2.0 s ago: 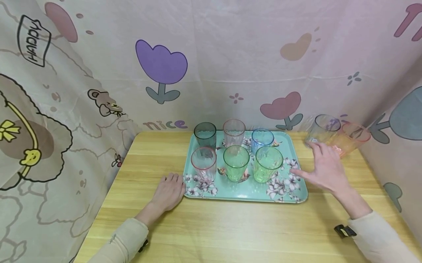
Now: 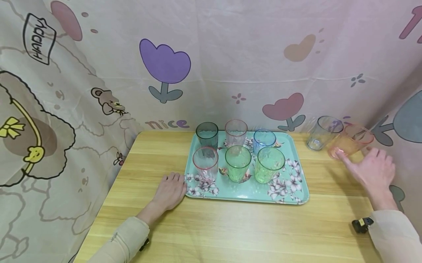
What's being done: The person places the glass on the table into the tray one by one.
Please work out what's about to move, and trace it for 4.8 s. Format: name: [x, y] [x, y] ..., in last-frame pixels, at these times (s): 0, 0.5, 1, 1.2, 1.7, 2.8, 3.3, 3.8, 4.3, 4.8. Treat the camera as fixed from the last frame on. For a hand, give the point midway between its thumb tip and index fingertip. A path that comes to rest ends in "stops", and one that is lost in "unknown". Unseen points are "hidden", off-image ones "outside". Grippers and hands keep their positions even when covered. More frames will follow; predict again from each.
translucent orange glass: [351, 140] [351, 140] [351, 141] [352, 141] [352, 141] [353, 146] [352, 147] [350, 149] [343, 149] [328, 145]
right hand: [358, 155] [358, 148] [357, 148] [357, 148] [357, 149] [357, 154] [356, 158] [354, 160] [344, 160] [330, 153]

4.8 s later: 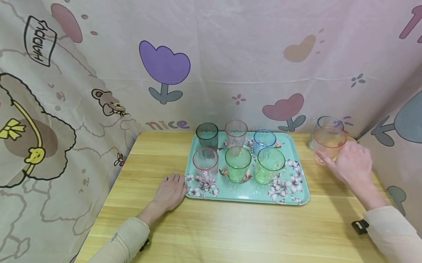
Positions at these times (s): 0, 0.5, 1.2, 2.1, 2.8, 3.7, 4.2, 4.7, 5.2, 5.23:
translucent orange glass: [328, 145] [315, 141] [301, 138] [291, 139] stops
right hand: [330, 154] [318, 149] [303, 143] [293, 141] [291, 146] [302, 143] [321, 145] [335, 147] stops

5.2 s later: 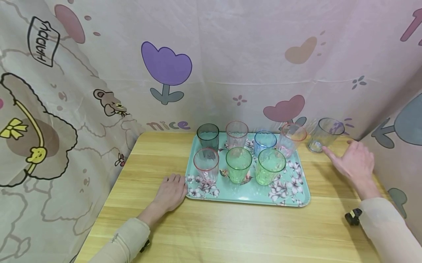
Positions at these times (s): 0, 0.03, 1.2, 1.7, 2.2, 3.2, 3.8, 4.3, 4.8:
clear gray-tinted glass: [326, 134] [326, 134] [325, 134] [324, 134] [323, 135] [330, 140] [333, 145] [332, 149] [328, 155]
right hand: [338, 147] [337, 147] [329, 142] [326, 141] [325, 142] [333, 150] [338, 157] [335, 160] [329, 160]

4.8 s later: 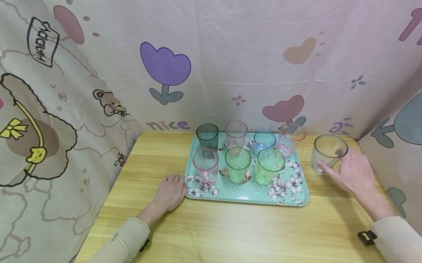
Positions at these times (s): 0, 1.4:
clear gray-tinted glass: [327, 154] [304, 164]
right hand: [328, 160] [302, 168]

